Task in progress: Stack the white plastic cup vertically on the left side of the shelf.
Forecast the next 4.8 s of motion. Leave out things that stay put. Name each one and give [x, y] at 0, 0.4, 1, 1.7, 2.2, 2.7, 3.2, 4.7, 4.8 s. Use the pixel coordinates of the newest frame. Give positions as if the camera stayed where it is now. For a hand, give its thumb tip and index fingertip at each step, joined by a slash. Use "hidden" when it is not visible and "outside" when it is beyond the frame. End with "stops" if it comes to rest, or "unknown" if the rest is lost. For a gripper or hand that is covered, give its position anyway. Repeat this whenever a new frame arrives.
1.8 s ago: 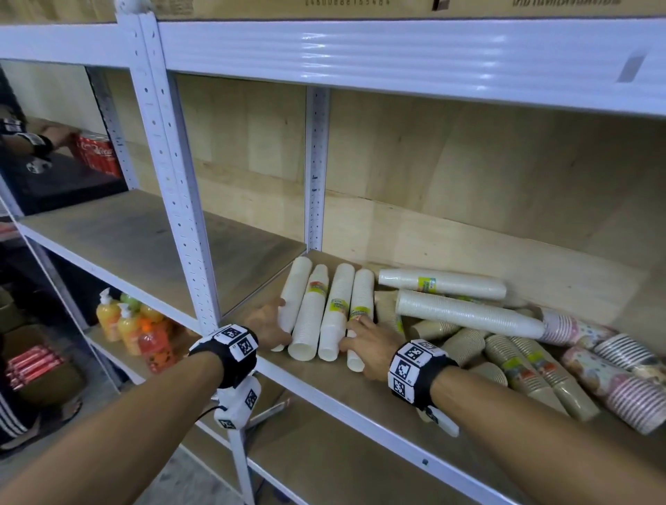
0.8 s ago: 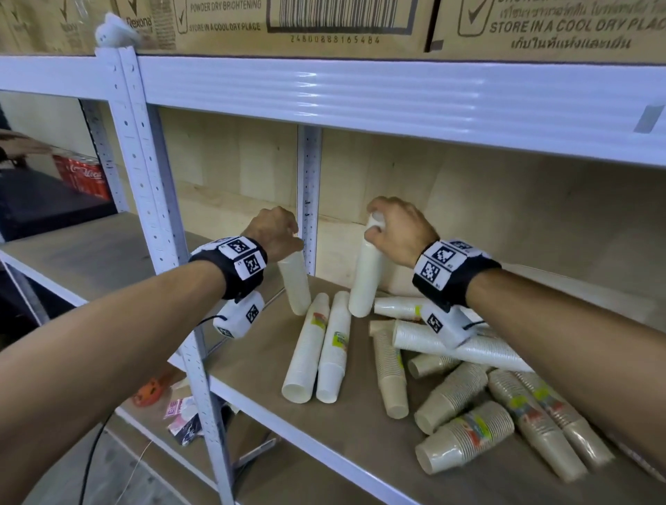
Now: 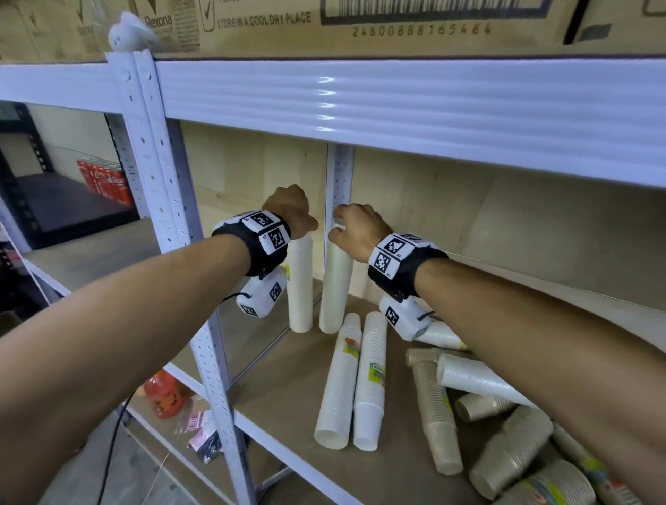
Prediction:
white plastic cup stack: [300, 279] [312, 282] [315, 277] [318, 275] [321, 276] [324, 285] [335, 315] stops
white plastic cup stack: [336, 279] [339, 283] [345, 281] [345, 279] [346, 280] [354, 292] stops
white plastic cup stack: [370, 380] [370, 380] [370, 380] [370, 380] [370, 380] [370, 380] [370, 380] [385, 387] [385, 387]
left hand: [309, 224]/[299, 220] [327, 227]/[312, 225] [329, 222]/[327, 214] [330, 225]/[333, 212] [331, 227]/[334, 220] [341, 216]/[338, 202] [373, 303]/[368, 287] [347, 414]/[334, 370] [346, 413]/[334, 369]
right hand: [336, 230]/[339, 224] [337, 237]/[343, 237] [340, 233]/[339, 223] [344, 234]/[343, 221] [345, 235]/[345, 216] [362, 247]/[360, 210] [396, 341]/[385, 308] [374, 437]/[359, 409] [377, 433]/[359, 410]

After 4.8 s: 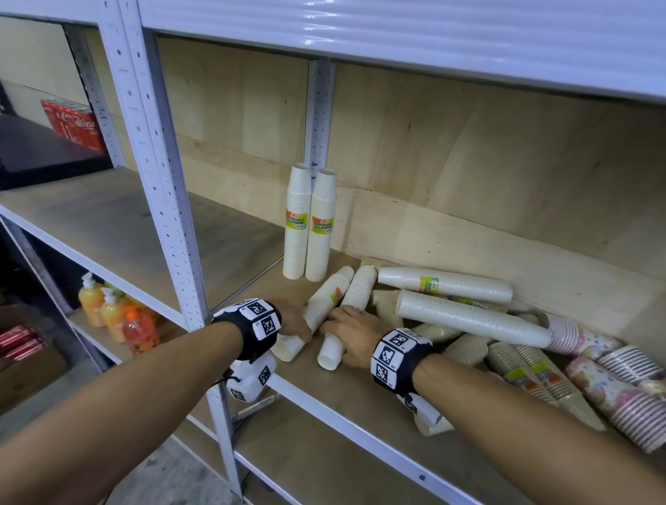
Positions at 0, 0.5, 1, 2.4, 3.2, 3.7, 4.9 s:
white plastic cup stack: [317, 310] [318, 292] [324, 261] [318, 264] [288, 234] [289, 231] [301, 216]
white plastic cup stack: [349, 314] [344, 269] [353, 263] [346, 264] [315, 239] [315, 239] [321, 221]
left hand: [313, 336]/[304, 303] [310, 326]/[306, 294] [319, 310]/[311, 275] [333, 219]/[328, 205] [298, 198]/[296, 182] [304, 175]/[300, 155] [419, 265]/[421, 246]
right hand: [339, 351]/[325, 334] [346, 285]/[348, 264] [350, 230]/[368, 215] [345, 215]/[354, 203] [312, 198]/[320, 176] [318, 182]/[331, 164] [495, 312]/[509, 285]

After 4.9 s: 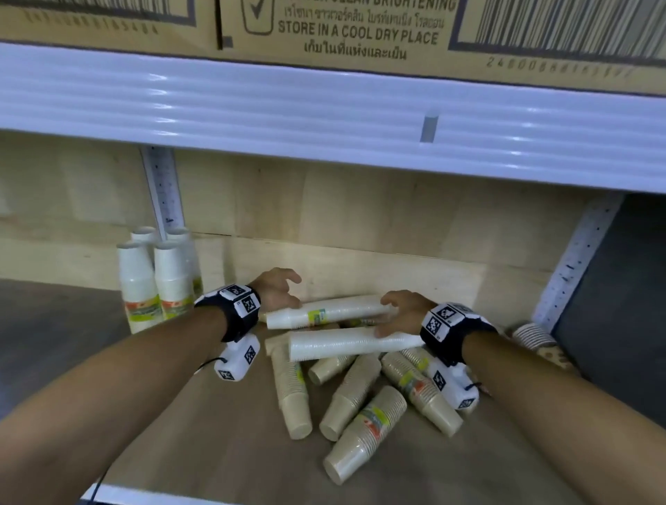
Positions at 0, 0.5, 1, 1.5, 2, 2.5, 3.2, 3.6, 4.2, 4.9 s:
white plastic cup stack: [328, 311] [335, 310] [335, 309] [332, 289] [288, 264] [173, 291] [105, 358] [106, 356] [105, 356] [97, 360]
white plastic cup stack: [354, 343] [345, 344] [346, 343] [351, 327] [335, 297] [232, 307] [160, 348] [153, 352] [153, 350] [142, 351]
left hand: [301, 304]/[300, 283] [298, 328]/[295, 303] [297, 326]/[297, 304] [310, 279]/[304, 262] [291, 215]/[284, 185] [188, 223]/[182, 190] [124, 293]/[127, 264] [126, 286]/[131, 258] stops
right hand: [374, 330]/[381, 300] [392, 358]/[392, 330] [390, 357]/[391, 332] [381, 316]/[396, 300] [334, 263]/[350, 235] [216, 260]/[232, 230] [137, 304]/[154, 273] [142, 280]/[131, 258] [146, 281]/[142, 265] [144, 274]/[151, 260]

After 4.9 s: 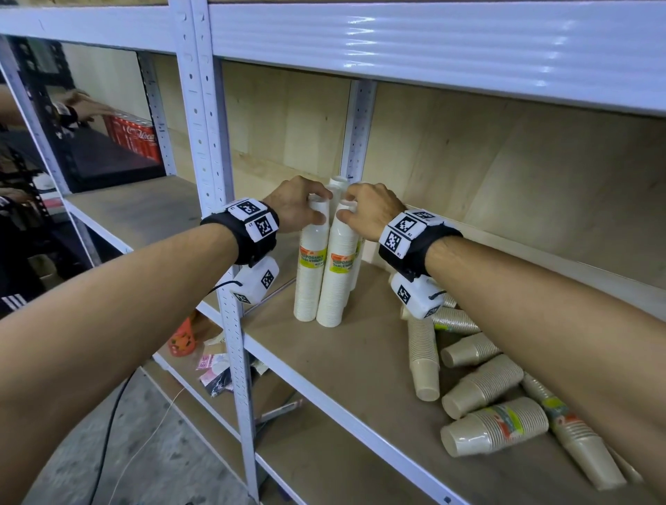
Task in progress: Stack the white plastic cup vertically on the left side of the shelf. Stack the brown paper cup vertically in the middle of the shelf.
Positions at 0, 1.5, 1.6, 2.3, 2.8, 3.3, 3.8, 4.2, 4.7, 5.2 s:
white plastic cup stack: [311, 259] [323, 249] stops
white plastic cup stack: [339, 264] [365, 236] stops
brown paper cup stack: [424, 359] [424, 359] [424, 359] [430, 364] [442, 363] [421, 325] [396, 319] [401, 319] stops
brown paper cup stack: [494, 427] [494, 427] [494, 427] [489, 434] [477, 392] [495, 346] [436, 322] [429, 323] stops
left hand: [325, 217]/[329, 197] [420, 355]/[441, 333] [418, 364]/[431, 352] [415, 396]/[446, 382] [427, 377]/[449, 362] [427, 316]/[435, 306] [399, 304]/[411, 291] [403, 300]/[420, 286] [417, 291]/[416, 282] [417, 289]/[414, 280]
right hand: [341, 210]/[346, 201] [480, 407]/[488, 377] [479, 424]/[489, 384] [472, 470]/[468, 420] [485, 425]/[483, 394] [484, 324]/[487, 293] [429, 306]/[444, 288] [422, 308]/[436, 284] [431, 291]/[438, 281] [429, 296]/[438, 285]

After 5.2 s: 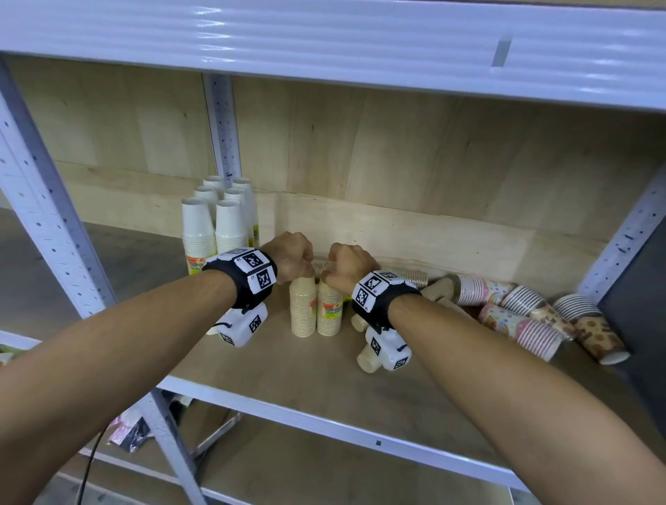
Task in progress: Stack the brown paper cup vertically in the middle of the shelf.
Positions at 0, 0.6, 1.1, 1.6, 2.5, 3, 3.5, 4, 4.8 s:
brown paper cup stack: [303, 304] [303, 305] [288, 282] [288, 251] [293, 259] [287, 238] stops
brown paper cup stack: [330, 302] [330, 302] [316, 279] [310, 248] [310, 240] stops
brown paper cup stack: [346, 289] [346, 289] [346, 289] [346, 289] [346, 289] [346, 289] [347, 286] [350, 285] [346, 275]
brown paper cup stack: [360, 322] [360, 322] [360, 322] [360, 322] [360, 322] [360, 322] [364, 273] [363, 271] [380, 250]
left hand: [315, 271]/[311, 263] [311, 277]/[313, 264] [291, 253]/[295, 247] [289, 223]/[293, 224] [298, 224]/[299, 213] [336, 261]/[344, 251] [332, 295]/[339, 275] [337, 297]/[340, 279] [336, 278]/[343, 263]
right hand: [326, 274]/[332, 262] [325, 275]/[331, 259] [311, 251]/[315, 245] [303, 235]/[306, 228] [319, 240]/[323, 219] [357, 289]/[354, 272] [363, 325]/[357, 304] [368, 325]/[355, 311] [367, 286]/[363, 265]

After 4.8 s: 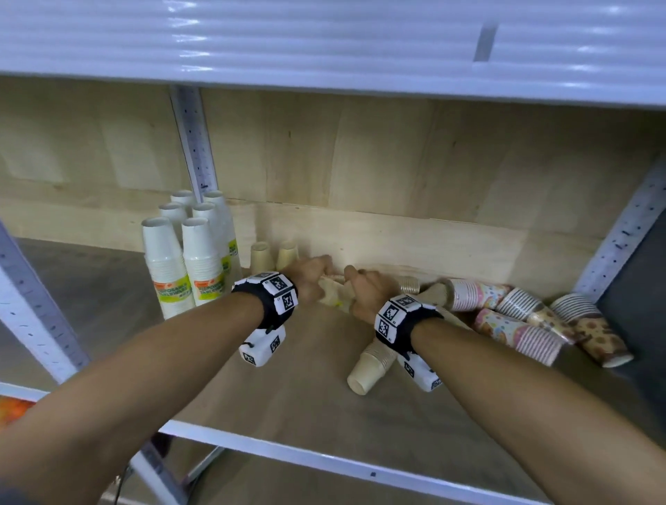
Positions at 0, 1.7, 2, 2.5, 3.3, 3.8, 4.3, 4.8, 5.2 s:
brown paper cup stack: [331, 292] [326, 311] [327, 311] [313, 306] [264, 300] [263, 300] [265, 281] stops
brown paper cup stack: [349, 293] [353, 311] [354, 311] [345, 309] [289, 297] [288, 294] [291, 279] stops
brown paper cup stack: [406, 284] [406, 284] [406, 284] [406, 284] [406, 284] [406, 284] [406, 284] [406, 284] [380, 276]
left hand: [321, 293]/[328, 277] [340, 280]/[339, 268] [339, 279]/[338, 267] [316, 275]/[317, 268] [267, 266]/[265, 259] [266, 253]/[269, 247] [317, 249]/[322, 230] [352, 287]/[350, 263] [345, 284]/[345, 271]
right hand: [354, 300]/[350, 277] [347, 280]/[352, 275] [347, 277]/[355, 276] [339, 278]/[345, 273] [287, 269]/[285, 268] [287, 271]/[286, 264] [338, 255]/[342, 241] [375, 283]/[380, 260] [376, 290]/[377, 264]

